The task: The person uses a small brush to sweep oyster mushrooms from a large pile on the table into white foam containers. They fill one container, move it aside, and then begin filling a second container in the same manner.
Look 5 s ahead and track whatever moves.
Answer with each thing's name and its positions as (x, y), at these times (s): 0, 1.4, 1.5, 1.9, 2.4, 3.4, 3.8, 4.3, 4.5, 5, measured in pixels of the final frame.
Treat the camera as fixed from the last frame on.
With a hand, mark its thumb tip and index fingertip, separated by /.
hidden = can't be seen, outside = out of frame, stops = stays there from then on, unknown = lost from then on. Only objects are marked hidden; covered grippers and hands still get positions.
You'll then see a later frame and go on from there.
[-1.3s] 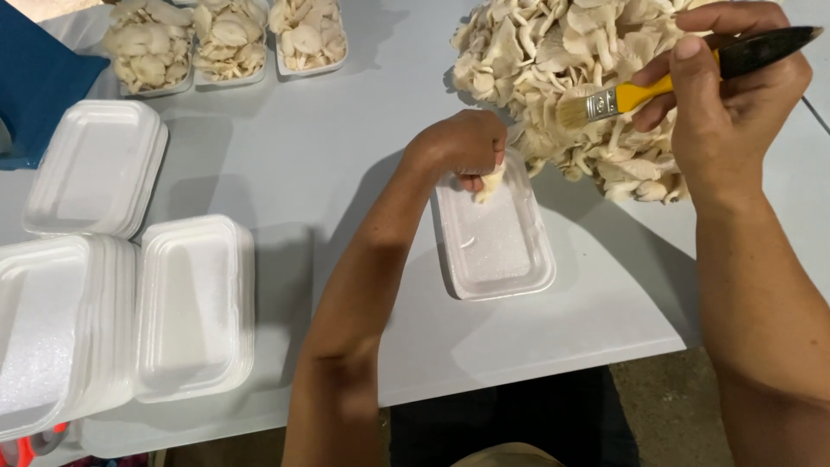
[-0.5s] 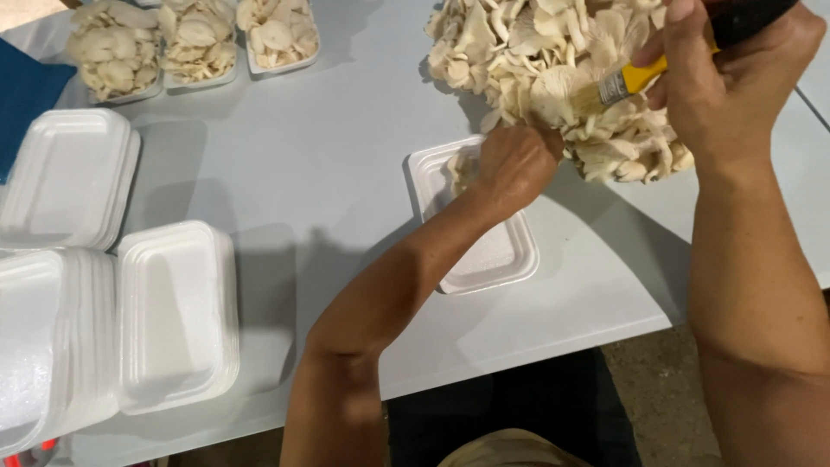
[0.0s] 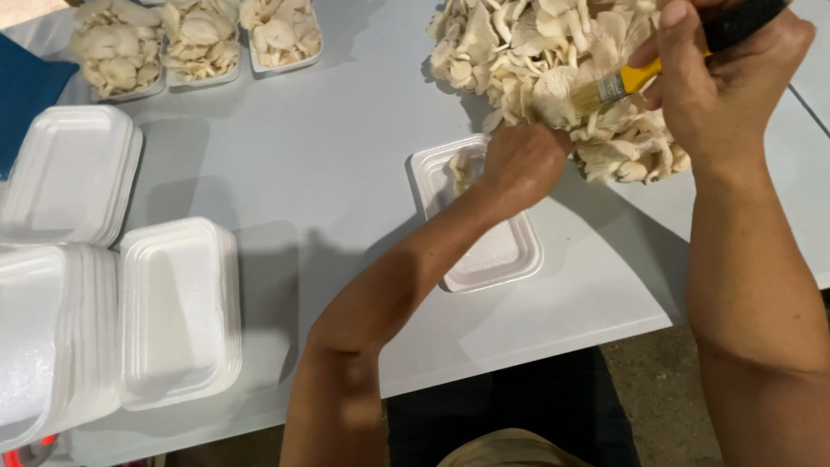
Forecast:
yellow and black paintbrush: (661, 65) (616, 102) (616, 102) (626, 82) (607, 59) (639, 47) (634, 60) (635, 53) (621, 48) (625, 43)
small oyster mushroom: hidden hidden hidden (456, 79) (484, 92) (431, 184) stops
small oyster mushroom: hidden hidden hidden hidden hidden hidden (443, 77) (437, 89) (468, 90) (483, 94)
left hand: (532, 152)/(545, 162) (444, 76)/(466, 59) (440, 76)/(473, 47) (425, 81)/(445, 78) (477, 91)/(472, 99) (434, 120)/(437, 125) (439, 89)/(437, 68) (416, 94)/(432, 90) (457, 90)/(457, 87) (463, 91)/(470, 88)
right hand: outside/(650, 39) (612, 52)/(595, 50) (610, 57)/(593, 53) (645, 41)/(621, 40) (614, 39)/(597, 31) (672, 8)/(646, 30) (644, 25)/(622, 26) (659, 24)/(635, 25) (654, 16)/(616, 37) (664, 10)/(636, 30)

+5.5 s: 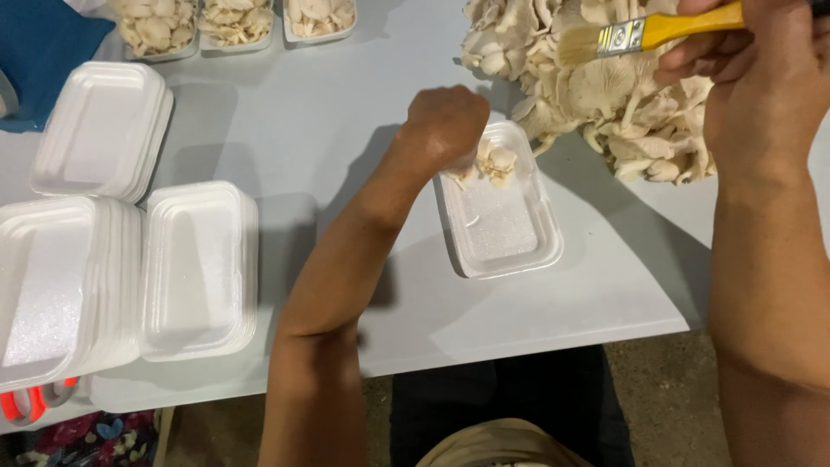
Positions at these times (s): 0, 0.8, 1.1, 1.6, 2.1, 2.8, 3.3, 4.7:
yellow and black paintbrush: (707, 21) (699, 31) (703, 25) (698, 28) (709, 19) (773, 52) (802, 32) (669, 47)
small oyster mushroom: (500, 112) (474, 155) (474, 155) (474, 155) (474, 155) (474, 155) hidden hidden
small oyster mushroom: hidden hidden (479, 66) (498, 122) (496, 145) (497, 144) hidden hidden
left hand: (450, 150)/(456, 146) (453, 62)/(471, 25) (456, 65)/(464, 65) (477, 112)/(487, 120) (461, 122)/(488, 143) outside outside (489, 121)/(495, 129)
right hand: outside/(699, 5) outside outside outside outside outside outside (721, 10)/(674, 20)

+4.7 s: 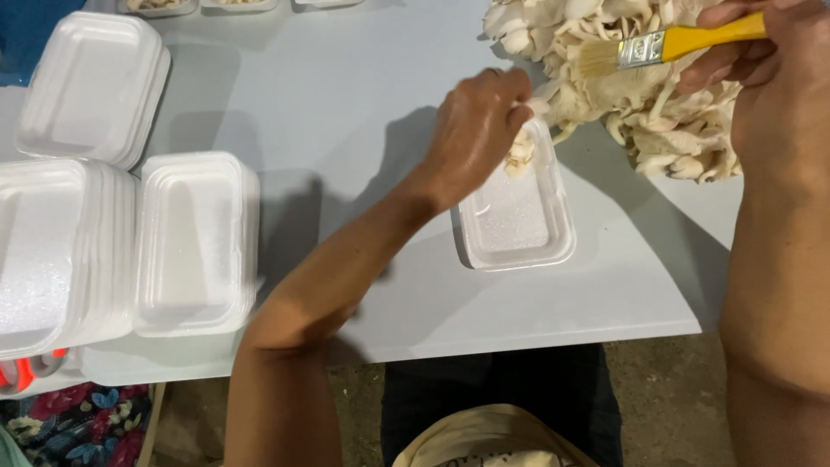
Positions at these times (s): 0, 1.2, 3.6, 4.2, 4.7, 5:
yellow and black paintbrush: (720, 32) (809, 38) outside outside (814, 32) (758, 70)
small oyster mushroom: (534, 106) (528, 147) stops
small oyster mushroom: hidden (578, 6) hidden (524, 187) (558, 207) (545, 201)
left hand: (513, 102)/(520, 112) (568, 17)/(575, 15) outside (582, 68)/(611, 51) (527, 195)/(559, 186) (516, 171)/(542, 161)
right hand: outside/(728, 3) outside outside outside outside/(815, 31) outside/(760, 37)

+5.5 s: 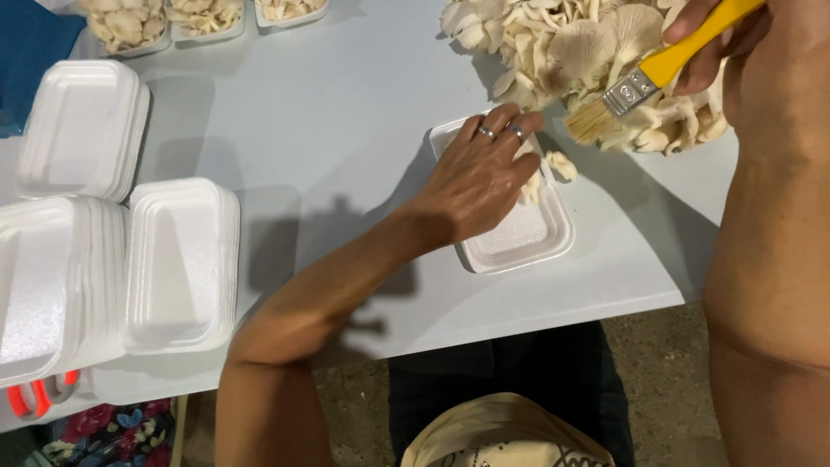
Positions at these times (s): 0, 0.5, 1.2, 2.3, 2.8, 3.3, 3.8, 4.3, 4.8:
yellow and black paintbrush: (700, 36) (705, 33) (716, 5) outside outside outside outside (732, 6) (664, 15)
white foam tray: (503, 195) (503, 195) (503, 195) (503, 195) (502, 191) (512, 223) stops
small oyster mushroom: (562, 166) (561, 166) hidden hidden (484, 199) stops
oyster mushroom with stem: hidden hidden hidden (517, 95) (517, 95) (517, 95) (531, 94) (520, 87) (523, 114)
left hand: (513, 172)/(515, 172) (544, 143)/(545, 146) (531, 96)/(532, 99) (447, 179)/(463, 193) (434, 128)/(447, 115) (453, 139)/(480, 149) (508, 112)/(503, 123) (472, 97)/(492, 110) (468, 83)/(480, 101)
right hand: outside/(679, 20) outside/(697, 20) outside outside/(757, 3) unknown

